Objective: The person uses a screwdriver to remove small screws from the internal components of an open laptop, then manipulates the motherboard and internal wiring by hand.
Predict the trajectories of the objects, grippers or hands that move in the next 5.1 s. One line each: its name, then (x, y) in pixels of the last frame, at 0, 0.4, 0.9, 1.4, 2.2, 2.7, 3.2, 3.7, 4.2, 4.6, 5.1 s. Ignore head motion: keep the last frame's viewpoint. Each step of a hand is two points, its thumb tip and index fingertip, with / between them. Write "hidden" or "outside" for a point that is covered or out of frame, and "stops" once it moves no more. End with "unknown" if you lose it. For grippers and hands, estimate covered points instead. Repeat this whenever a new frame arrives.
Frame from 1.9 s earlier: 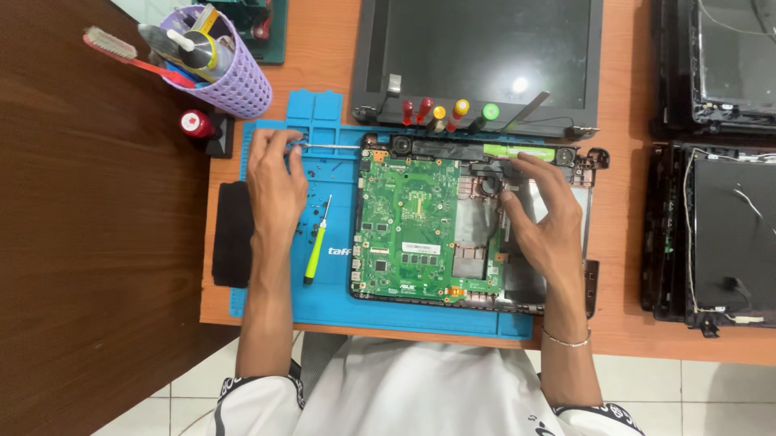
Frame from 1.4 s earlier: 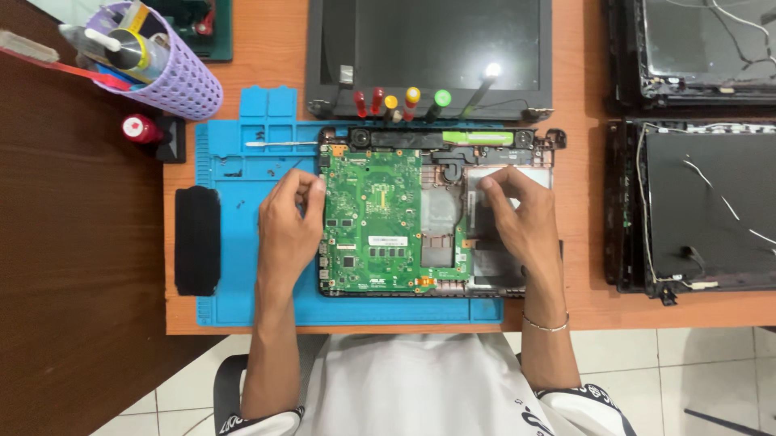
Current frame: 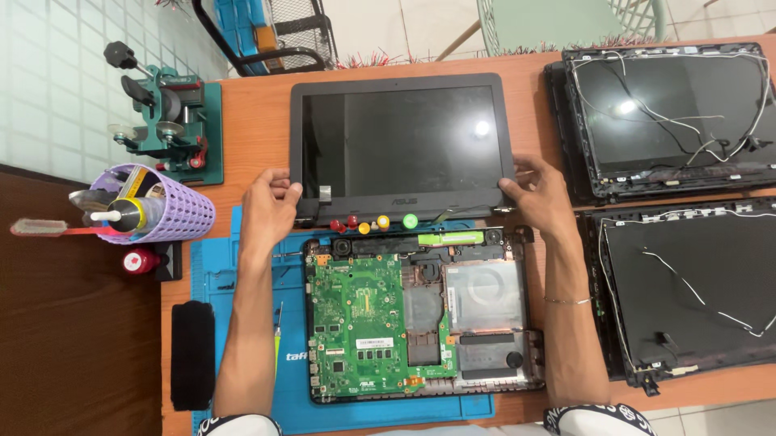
black laptop screen assembly: (399, 145) (400, 118) (416, 148) (413, 237) (403, 253) (404, 242) (409, 228) (414, 242) (413, 223) (414, 215) (415, 205)
left hand: (297, 185)/(287, 174) (280, 166)/(271, 152) (245, 194)/(237, 167) (248, 282)/(236, 257) (282, 302)/(268, 288) (285, 290)/(265, 272) (293, 268)/(283, 255) (295, 261)/(273, 237) (294, 254)/(287, 248) (297, 251)/(287, 238) (291, 251)/(284, 246)
right hand: (497, 179)/(506, 153) (522, 162)/(531, 129) (586, 186)/(599, 139) (579, 274)/(594, 221) (529, 291)/(545, 248) (525, 275)/(546, 249) (532, 243)/(548, 234) (533, 235)/(553, 205) (531, 231)/(556, 194) (531, 230)/(544, 203) (524, 228)/(535, 233)

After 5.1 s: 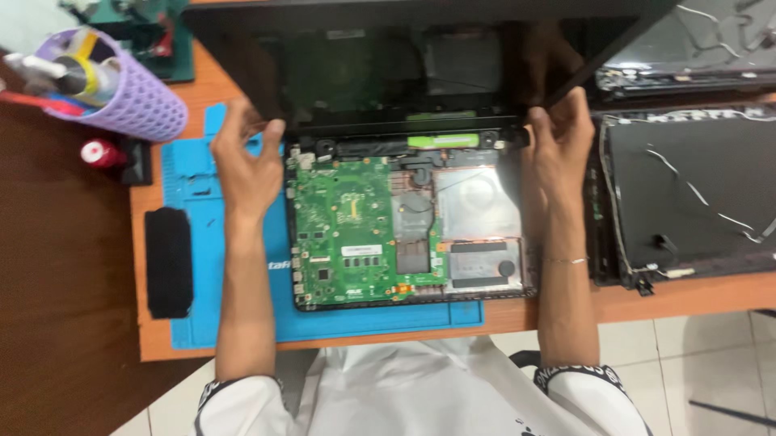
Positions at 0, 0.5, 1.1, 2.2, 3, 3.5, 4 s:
black laptop screen assembly: (415, 63) (429, 62) (415, 67) (417, 70) (425, 74) (424, 77) (418, 72)
left hand: (276, 122)/(268, 114) (284, 119)/(274, 106) (282, 121)/(273, 111) (284, 122)/(270, 115) (286, 126)/(275, 122) (287, 129)/(276, 124) (300, 136)/(286, 107)
right hand: (531, 100)/(543, 104) (537, 109)/(549, 108) (532, 103)/(542, 107) (534, 116)/(539, 98) (529, 110)/(541, 106) (530, 115)/(540, 100) (531, 118)/(539, 114)

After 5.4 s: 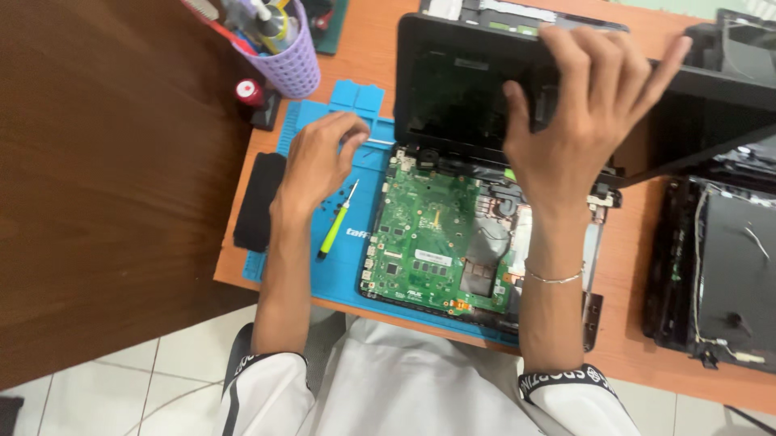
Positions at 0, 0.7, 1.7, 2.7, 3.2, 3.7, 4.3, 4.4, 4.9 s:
black laptop screen assembly: (564, 99) (523, 93) (516, 91) (540, 95) (544, 90) (549, 91) (546, 91) stops
lime green precision screwdriver: (337, 224) (326, 219) (263, 225) (283, 213) (283, 209) (294, 201) (306, 192) (307, 191) (316, 184)
left hand: (361, 138)/(361, 131) (329, 224)/(319, 219) (279, 219)/(278, 219) (297, 207)/(295, 207) (297, 206)/(295, 206) (304, 199)/(302, 191) (326, 208)/(344, 186) (330, 206)/(347, 183) (311, 192)/(314, 180)
right hand: (513, 87)/(546, 42) (513, 100)/(527, 46) (517, 99)/(523, 51) (516, 95)/(505, 92) (517, 96)/(506, 97) (514, 99)/(501, 97) (516, 101)/(503, 99) (515, 100)/(505, 102) (521, 102)/(510, 98)

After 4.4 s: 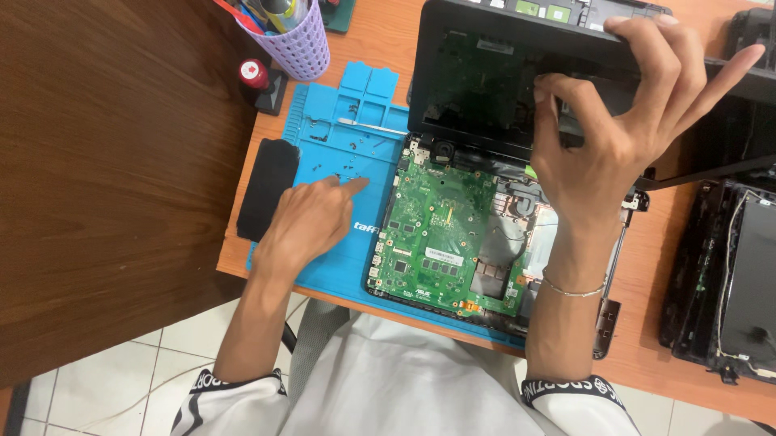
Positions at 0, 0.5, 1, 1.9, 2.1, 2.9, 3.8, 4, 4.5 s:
black laptop screen assembly: (590, 94) (587, 90) (569, 94) (577, 101) (579, 102) (590, 103) (598, 104) (607, 96) (618, 107)
lime green precision screwdriver: (323, 185) (333, 178) (290, 149) (322, 171) (343, 180) hidden (347, 181) (377, 173) (466, 142)
left hand: (345, 201)/(363, 177) (326, 185)/(329, 173) (293, 150)/(296, 138) (318, 177)/(326, 163) (336, 190)/(350, 169) (347, 194)/(367, 158) (354, 185)/(355, 173) (371, 176)/(383, 162) (452, 142)/(468, 131)
right hand: (555, 102)/(545, 103) (561, 104)/(551, 99) (562, 116)/(553, 107) (550, 117)/(540, 102) (550, 113)/(543, 107) (556, 111)/(544, 102) (550, 112)/(543, 107) (543, 102)/(541, 106) (516, 134)/(531, 121)

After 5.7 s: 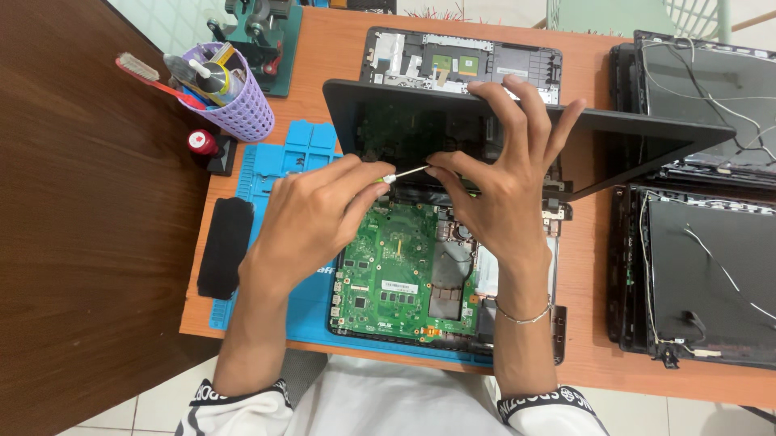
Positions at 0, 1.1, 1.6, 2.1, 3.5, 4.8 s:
lime green precision screwdriver: (384, 180) (348, 206) hidden hidden hidden hidden
left hand: (383, 189)/(385, 172) (333, 205)/(331, 206) (336, 204)/(336, 205) (337, 206)/(339, 207) (343, 203)/(344, 205) (354, 205)/(357, 202)
right hand: (426, 172)/(433, 168) (442, 151)/(435, 151) (446, 142)/(438, 150) (448, 142)/(443, 141) stops

